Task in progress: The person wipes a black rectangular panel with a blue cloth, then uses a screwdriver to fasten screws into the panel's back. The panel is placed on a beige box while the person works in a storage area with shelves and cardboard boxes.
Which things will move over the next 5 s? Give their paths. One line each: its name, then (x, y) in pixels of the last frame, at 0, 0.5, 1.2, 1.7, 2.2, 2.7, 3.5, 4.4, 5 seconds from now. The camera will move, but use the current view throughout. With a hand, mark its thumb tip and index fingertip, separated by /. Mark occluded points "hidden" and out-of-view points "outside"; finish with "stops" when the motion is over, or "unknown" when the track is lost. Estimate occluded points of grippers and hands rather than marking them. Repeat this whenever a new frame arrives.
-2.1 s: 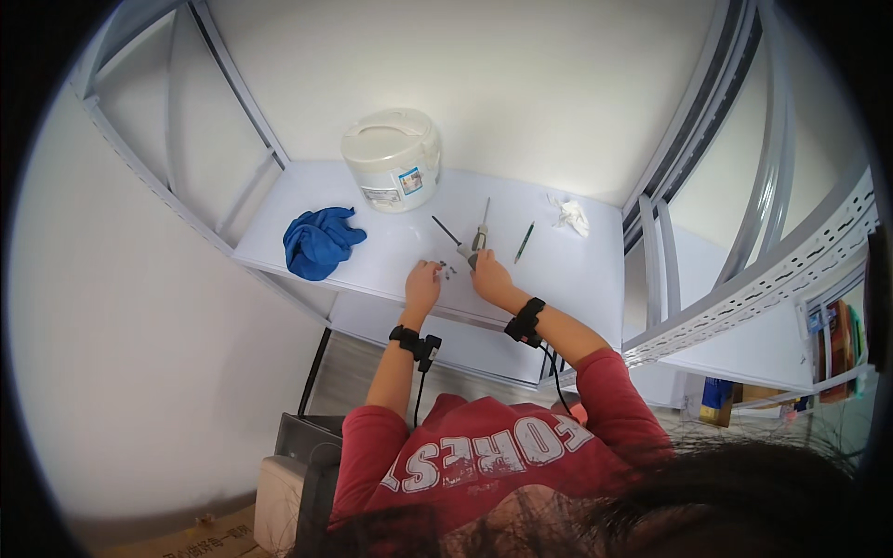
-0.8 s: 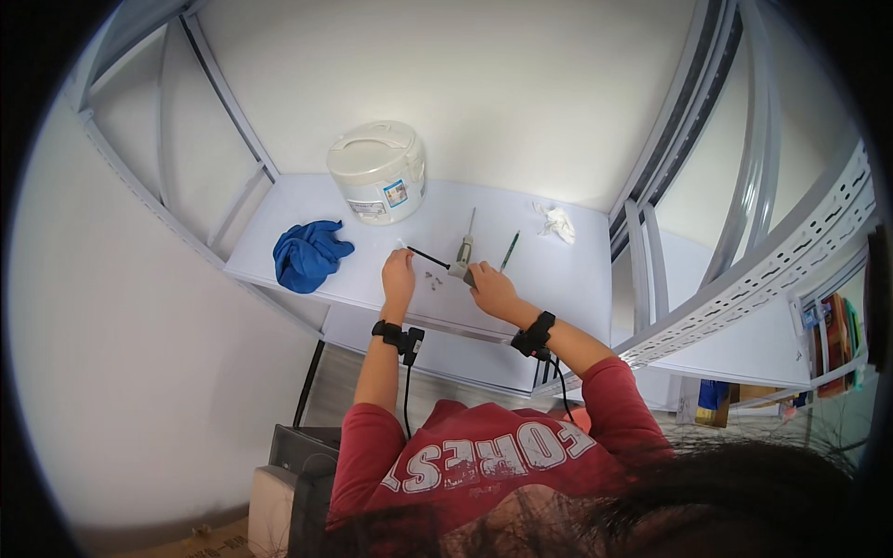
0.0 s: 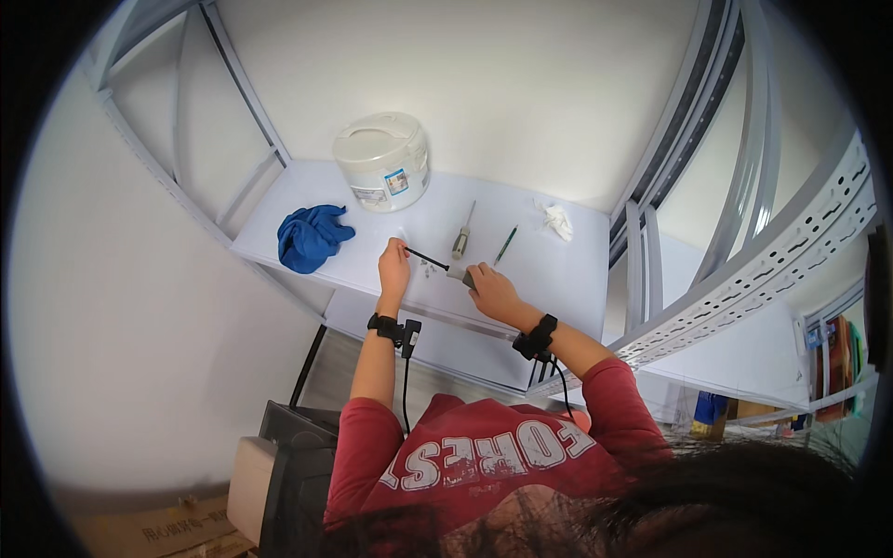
grey and white handled screwdriver: (455, 272) (454, 277) (417, 369) (402, 494) (363, 550) outside outside outside outside
small metal screw: (403, 247) (401, 252) (356, 365) (349, 489) (310, 543) (285, 545) (271, 530) (272, 540) (274, 539)
left hand: (399, 244)/(404, 246) (397, 249)/(402, 251) (351, 365)/(351, 366) (339, 487)/(340, 487) (315, 550)/(318, 545) (286, 544)/(261, 541) (272, 530)/(254, 523) (271, 536)/(253, 532) (273, 536)/(255, 532)
right hand: (473, 292)/(470, 273) (472, 298)/(469, 279) (443, 379)/(432, 365) (426, 500)/(413, 487) (387, 555)/(378, 542) outside outside outside outside

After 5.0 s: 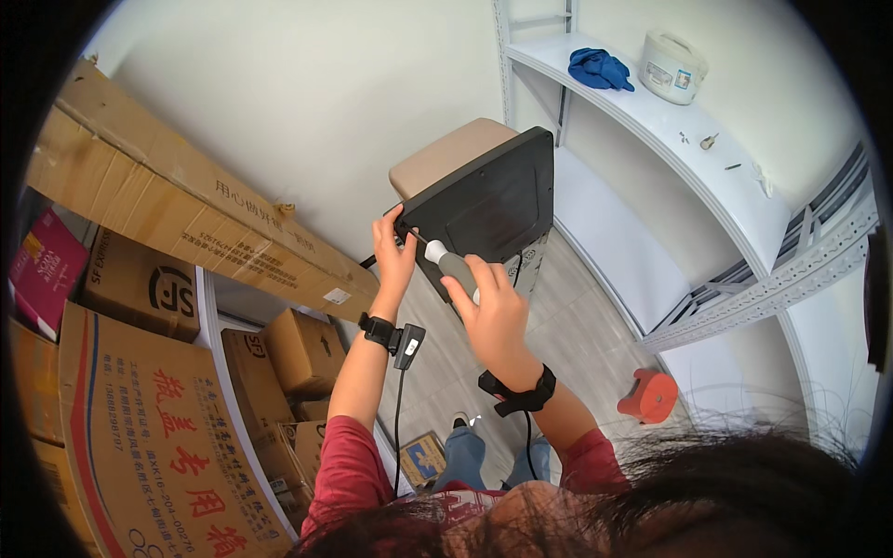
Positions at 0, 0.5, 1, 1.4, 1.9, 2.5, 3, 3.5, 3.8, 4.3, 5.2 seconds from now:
right hand: (456, 286)/(466, 257) (457, 294)/(467, 262) (440, 281)/(465, 252) (455, 296)/(455, 270) (443, 289)/(474, 268) (457, 301)/(464, 271) (461, 296)/(483, 268) (457, 306)/(466, 278) (470, 296)/(475, 267) (458, 291)/(471, 266) (462, 294)/(487, 275)

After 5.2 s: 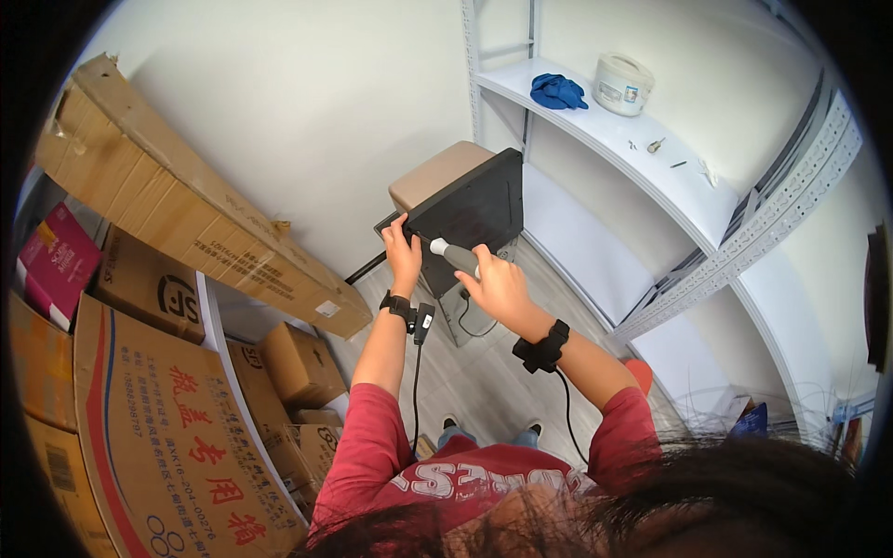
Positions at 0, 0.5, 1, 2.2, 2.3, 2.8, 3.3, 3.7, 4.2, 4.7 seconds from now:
left hand: (414, 234)/(404, 214) (436, 253)/(432, 227) (449, 260)/(451, 240) (417, 229)/(407, 214) stops
right hand: (458, 274)/(477, 259) (452, 266)/(481, 270) (458, 276)/(469, 251) (447, 269)/(460, 252) (443, 267)/(458, 252) (461, 279)/(470, 259) (463, 276)/(450, 256) (453, 268)/(469, 256) stops

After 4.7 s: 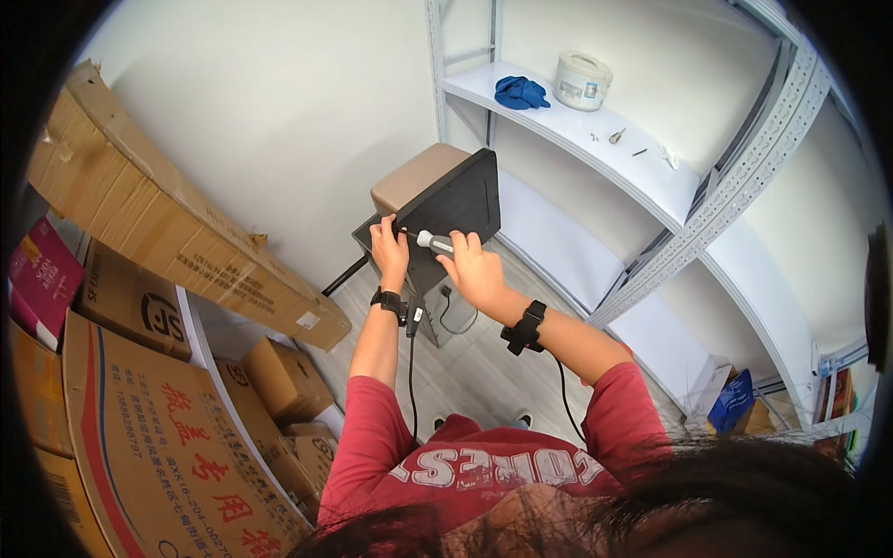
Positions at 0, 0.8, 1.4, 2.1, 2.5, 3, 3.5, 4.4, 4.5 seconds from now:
grey and white handled screwdriver: (428, 240) (435, 242) (446, 241) (537, 200) (606, 190) (611, 154) (600, 143) stops
left hand: (400, 228)/(392, 214) (402, 229)/(392, 215) (404, 234)/(391, 215) (530, 217)/(525, 197) (602, 189)/(607, 175) (585, 148)/(585, 143) (585, 147)/(587, 145) (574, 120)/(575, 120) (571, 119)/(572, 119)
right hand: (439, 262)/(454, 239) (456, 263)/(460, 241) (464, 255)/(484, 256) (552, 228)/(561, 210) (603, 206)/(609, 198) (605, 169)/(612, 168) (599, 155)/(605, 153) stops

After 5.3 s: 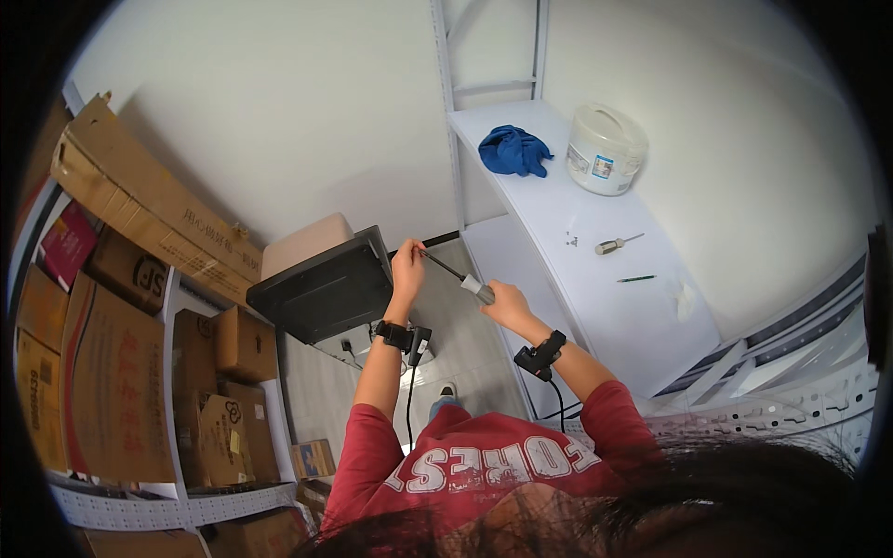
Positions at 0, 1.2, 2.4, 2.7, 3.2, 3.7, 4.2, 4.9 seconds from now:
grey and white handled screwdriver: (470, 283) (372, 305) (328, 311) (321, 305) (307, 301) (294, 299) (293, 299) (307, 297)
small metal screw: (423, 251) (329, 273) (315, 267) (314, 263) (316, 264) (281, 280) (282, 281) hidden
left hand: (415, 246)/(420, 247) (333, 274)/(330, 265) (310, 267)/(311, 253) stops
right hand: (480, 309)/(489, 296) (385, 325)/(387, 305) (329, 332)/(341, 314) (329, 332)/(335, 311) (311, 325)/(317, 305) (296, 325)/(303, 300) (298, 323)/(308, 311) (314, 319)/(322, 303)

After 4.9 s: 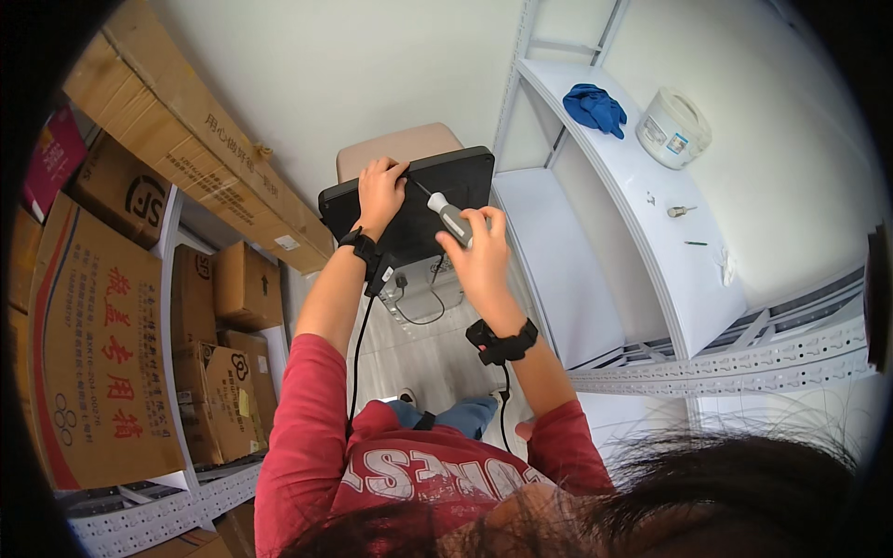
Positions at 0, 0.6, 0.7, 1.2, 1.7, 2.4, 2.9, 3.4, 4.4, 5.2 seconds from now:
grey and white handled screwdriver: (440, 204) (430, 199) (431, 200) (432, 206) (438, 207) (438, 208) (438, 215) (435, 217) (436, 232) (440, 227)
right hand: (444, 233)/(463, 212) (438, 226)/(454, 203) (433, 220)/(455, 203) (446, 235)/(468, 225) (457, 230)/(475, 217) (452, 241)/(462, 217) (448, 240)/(470, 227) (438, 233)/(466, 230) (438, 272)/(458, 256) (446, 257)/(466, 244)

